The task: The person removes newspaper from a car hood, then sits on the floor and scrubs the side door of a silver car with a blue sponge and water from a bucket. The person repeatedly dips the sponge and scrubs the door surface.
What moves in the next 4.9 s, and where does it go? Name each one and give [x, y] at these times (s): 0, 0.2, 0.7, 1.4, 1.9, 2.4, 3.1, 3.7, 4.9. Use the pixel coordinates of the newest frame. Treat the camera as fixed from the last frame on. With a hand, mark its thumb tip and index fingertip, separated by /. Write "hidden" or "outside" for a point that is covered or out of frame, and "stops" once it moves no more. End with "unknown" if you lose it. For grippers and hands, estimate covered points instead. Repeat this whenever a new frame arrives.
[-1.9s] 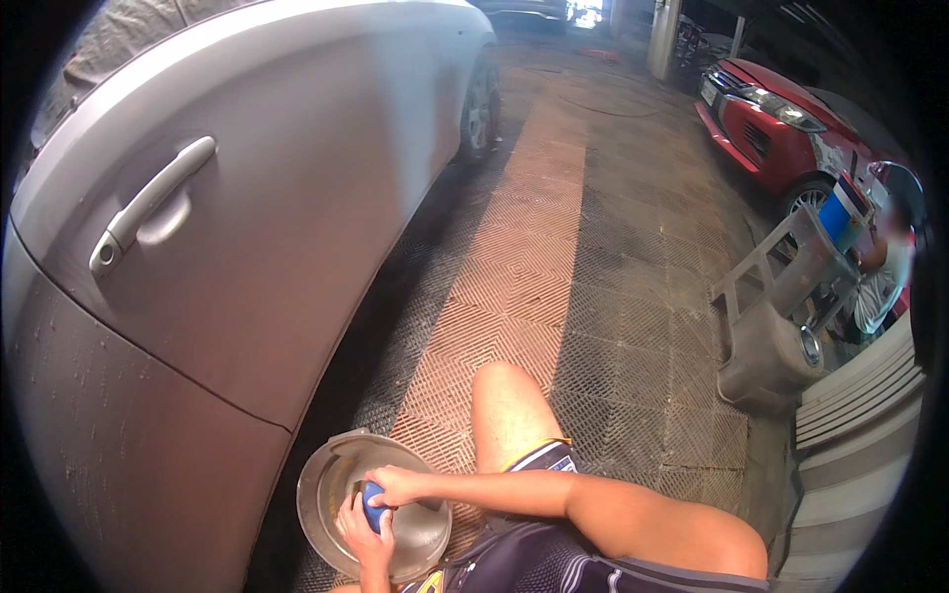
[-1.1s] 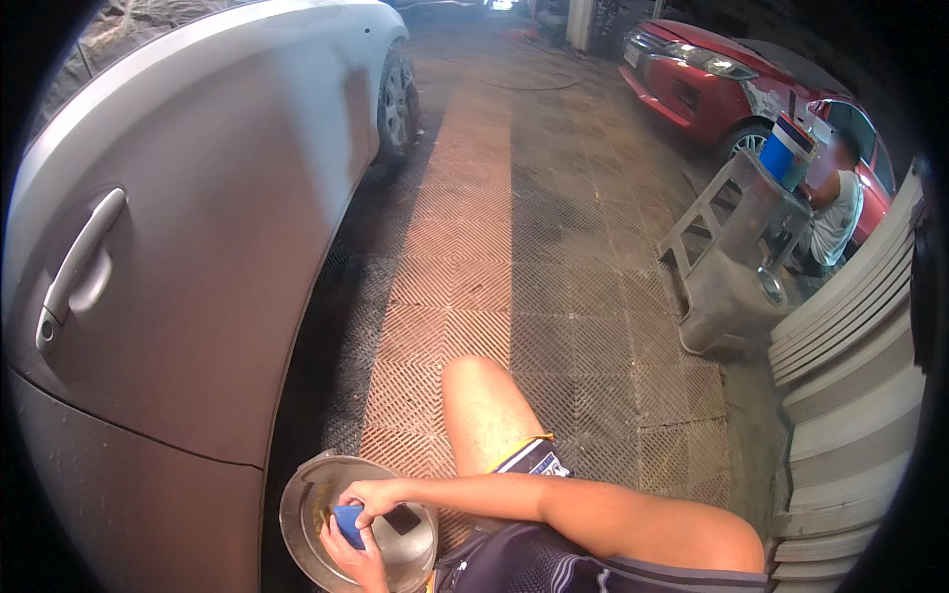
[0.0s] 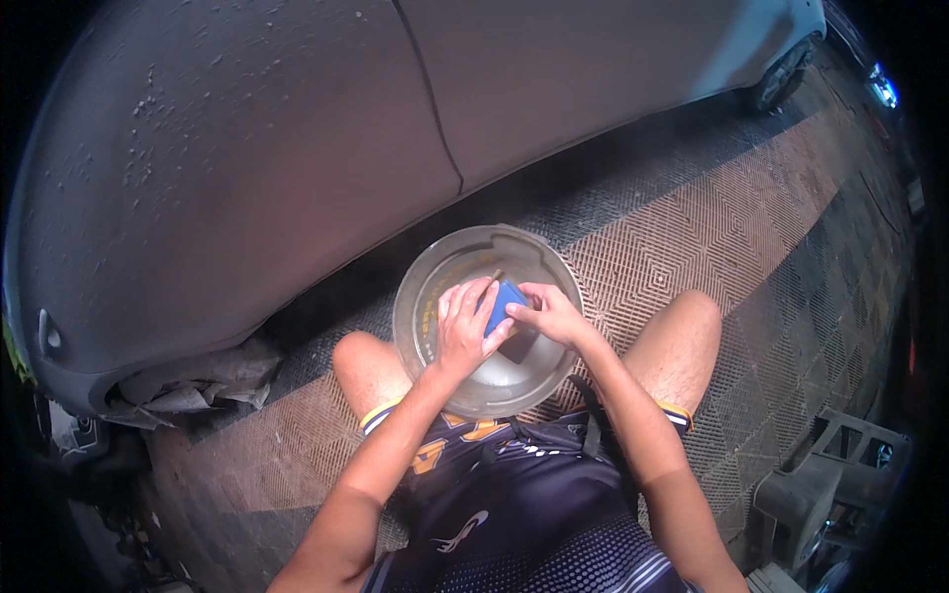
blue sanding sponge block: [504, 308] [505, 311] [511, 303] [490, 312] outside [353, 101] [292, 23] [261, 8] [342, 102]
yellow-backed sandpaper sheet: [497, 282] [497, 285] [524, 293] [406, 123] outside [359, 102] [289, 14] [271, 8] [342, 105]
left hand: [507, 322]/[498, 283] [508, 326]/[500, 287] [518, 331]/[498, 278] [491, 327]/[507, 294] outside [371, 101]/[383, 88] [323, 57]/[348, 32] [288, 4]/outside [356, 91]/[378, 82]
right hand: [505, 309]/[501, 300] [506, 316]/[502, 307] [511, 310]/[510, 295] [539, 245]/[531, 237] [526, 239]/[532, 222] [504, 267]/[512, 229] [521, 253]/[516, 232] [513, 261]/[504, 239] [504, 262]/[496, 243]

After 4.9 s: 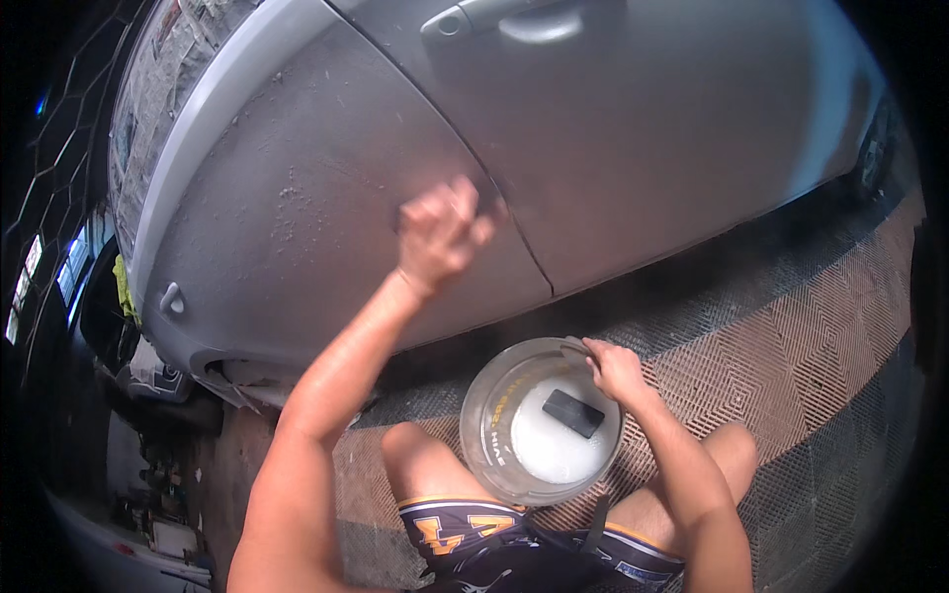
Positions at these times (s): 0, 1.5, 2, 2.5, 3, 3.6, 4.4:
blue sanding sponge block: [445, 212] [328, 88] [326, 87] [354, 106] [370, 111] [303, 69] [360, 102]
yellow-backed sandpaper sheet: [445, 215] [329, 93] [326, 90] [361, 107] [373, 111] [302, 69] [355, 103]
left hand: [457, 203]/[473, 200] [345, 88]/[365, 55] [368, 83]/[382, 65] [375, 97]/[396, 81] [384, 95]/[402, 83] [350, 75]/[365, 54] [405, 122]/[422, 104]

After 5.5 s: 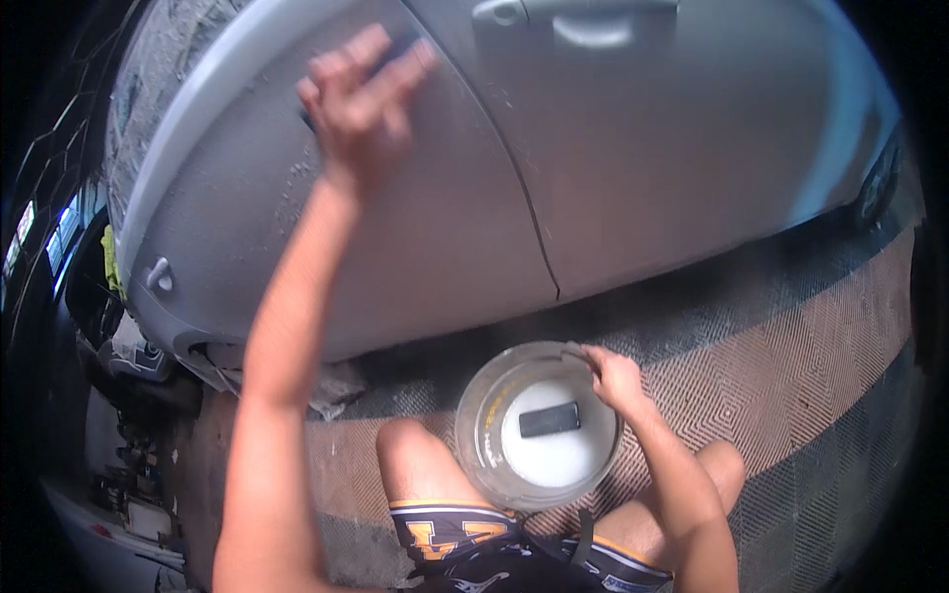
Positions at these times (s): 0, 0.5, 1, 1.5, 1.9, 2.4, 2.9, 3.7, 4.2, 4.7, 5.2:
blue sanding sponge block: [371, 74] [383, 86] [427, 133] [443, 190] [411, 127] [417, 134] [316, 32] [397, 91] [378, 66] [374, 124] [366, 59]
yellow-backed sandpaper sheet: [369, 77] [383, 88] [427, 133] [443, 190] [411, 127] [417, 134] [314, 32] [391, 83] [374, 62] [374, 126] [366, 62]
left hand: [429, 103]/[443, 92] [409, 89]/[434, 77] [434, 111]/[466, 105] [465, 194]/[480, 185] [449, 132]/[462, 124] [455, 142]/[483, 137] [351, 39]/[363, 11] [452, 127]/[466, 110] [424, 105]/[452, 92] [406, 126]/[433, 110] [413, 80]/[438, 59]

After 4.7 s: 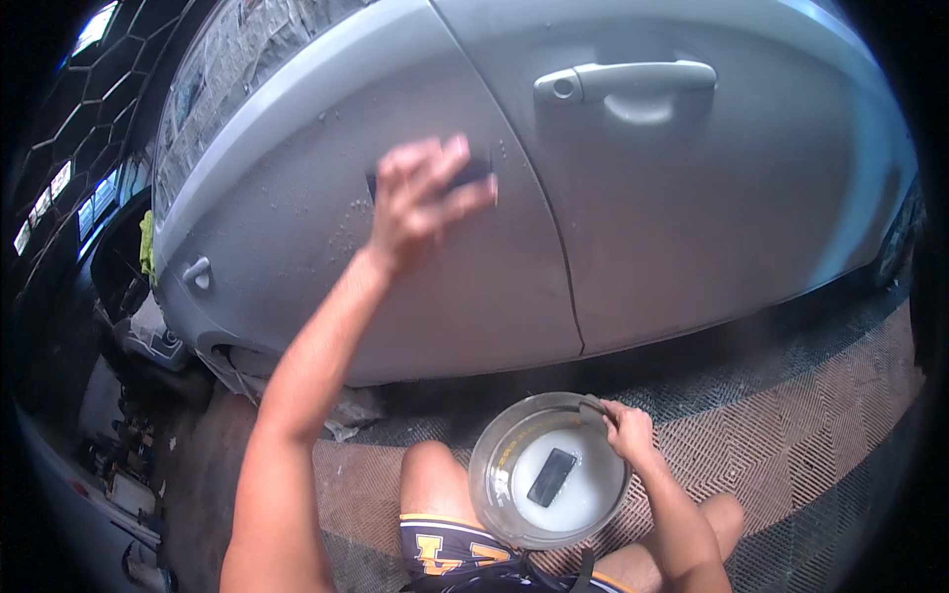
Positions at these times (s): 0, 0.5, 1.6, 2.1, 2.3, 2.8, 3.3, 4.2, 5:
blue sanding sponge block: [436, 178] [434, 115] [432, 114] [495, 256] [461, 152] [508, 250] [494, 214] [485, 168] [485, 200]
yellow-backed sandpaper sheet: [436, 179] [433, 118] [429, 118] [495, 258] [459, 140] [508, 252] [494, 216] [481, 158] [482, 201]
left hand: [464, 182]/[490, 173] [474, 140]/[498, 125] [462, 137]/[491, 120] [523, 245]/[538, 243] [505, 196]/[513, 189] [525, 240]/[542, 232] [514, 211]/[540, 212] [510, 214]/[529, 200] [512, 203]/[534, 192]

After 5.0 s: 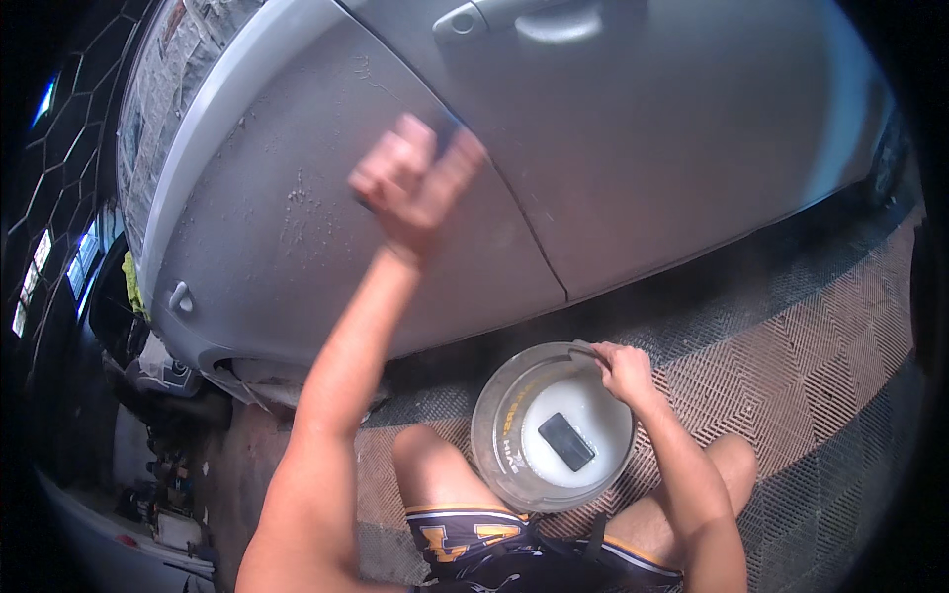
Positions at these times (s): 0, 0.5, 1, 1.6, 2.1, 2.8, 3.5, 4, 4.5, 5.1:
blue sanding sponge block: [418, 157] [486, 255] [528, 387] [524, 387] [545, 408] [533, 397] [475, 205] [564, 375] [560, 371] [526, 354]
yellow-backed sandpaper sheet: [415, 159] [486, 257] [532, 403] [528, 396] [554, 430] [565, 415] [573, 403] [583, 398] [579, 366] [549, 362]
left hand: [449, 154]/[468, 138] [510, 277]/[529, 263] [538, 399]/[516, 368] [532, 393]/[508, 368] [552, 407]/[535, 386] [539, 395]/[529, 374] [483, 201]/[492, 166] [571, 382]/[560, 347] [571, 390]/[548, 341] [525, 379]/[535, 350]
right hand: [598, 362]/[593, 348] [601, 361]/[592, 345] [608, 397]/[612, 395] [374, 84]/[331, 53] [521, 313]/[537, 270] [576, 389]/[565, 393] [575, 392]/[570, 391] [586, 377]/[580, 372] [589, 368]/[576, 359] [520, 443]/[529, 383]

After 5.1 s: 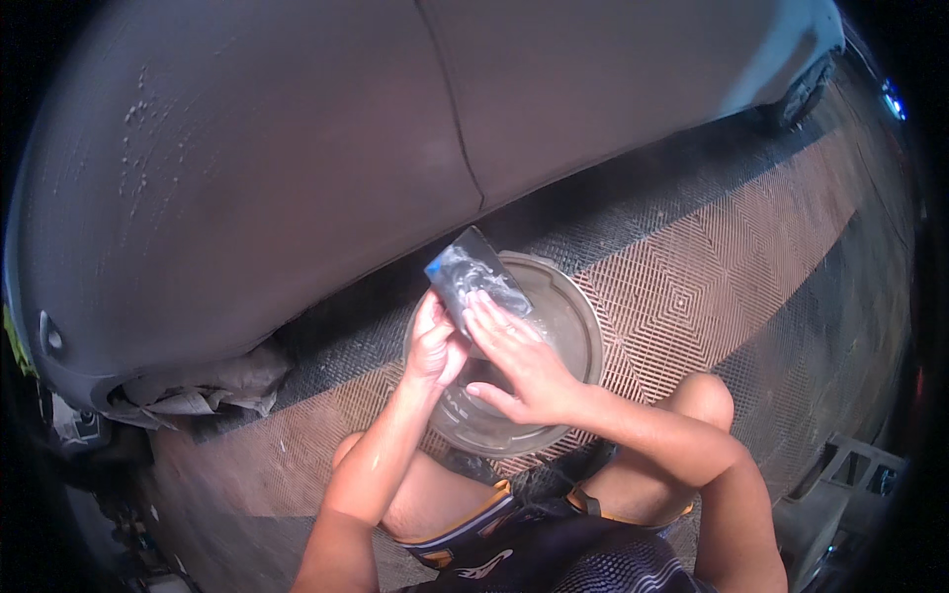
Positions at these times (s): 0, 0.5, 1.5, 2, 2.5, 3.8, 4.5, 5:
blue sanding sponge block: [449, 279] [465, 304] [480, 312] [512, 314] [524, 314] [232, 95] [132, 156] [480, 259]
yellow-backed sandpaper sheet: [482, 282] [472, 290] [487, 290] [511, 336] [531, 292] [291, 91] [145, 152] [500, 240]
left hand: [457, 308]/[456, 272] [456, 285]/[442, 263] [469, 289]/[437, 292] [510, 316]/[507, 287] [530, 340]/[523, 293] [266, 133]/[297, 71] [167, 157]/[164, 123] [492, 286]/[492, 237]
right hand: [475, 385]/[469, 311] [486, 367]/[479, 302] [500, 342]/[504, 323] [524, 324]/[515, 302] [533, 304]/[529, 298] outside outside [494, 279]/[492, 249]

